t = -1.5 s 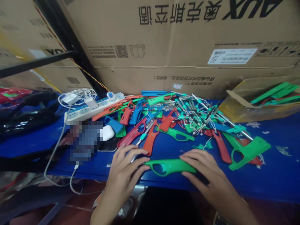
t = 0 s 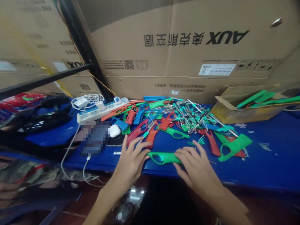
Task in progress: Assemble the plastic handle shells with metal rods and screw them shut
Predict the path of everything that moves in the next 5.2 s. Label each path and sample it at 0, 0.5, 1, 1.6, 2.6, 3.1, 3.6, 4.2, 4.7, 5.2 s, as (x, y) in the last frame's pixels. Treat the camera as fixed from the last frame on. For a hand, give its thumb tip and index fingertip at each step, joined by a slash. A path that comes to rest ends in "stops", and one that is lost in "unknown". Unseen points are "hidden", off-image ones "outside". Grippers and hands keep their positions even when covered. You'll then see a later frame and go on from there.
green lighter with metal rod: (164, 157) (172, 156) (158, 175) (182, 175) (175, 175) (182, 190) (184, 182) (151, 135) (152, 135) (150, 134)
left hand: (147, 154)/(151, 153) (139, 158)/(149, 153) (155, 154)/(167, 166) (190, 189)/(181, 160) (179, 192)/(167, 163) (178, 208)/(174, 172) (188, 214)/(181, 179) (153, 136)/(153, 147) (152, 134)/(156, 142) (156, 137)/(158, 137)
right hand: (177, 161)/(174, 157) (168, 174)/(173, 180) (158, 205)/(153, 203) (182, 151)/(174, 149) (185, 155)/(177, 156) (198, 162)/(185, 180) (201, 166)/(187, 165) (271, 151)/(274, 154) (276, 142)/(277, 156) (244, 162)/(242, 160)

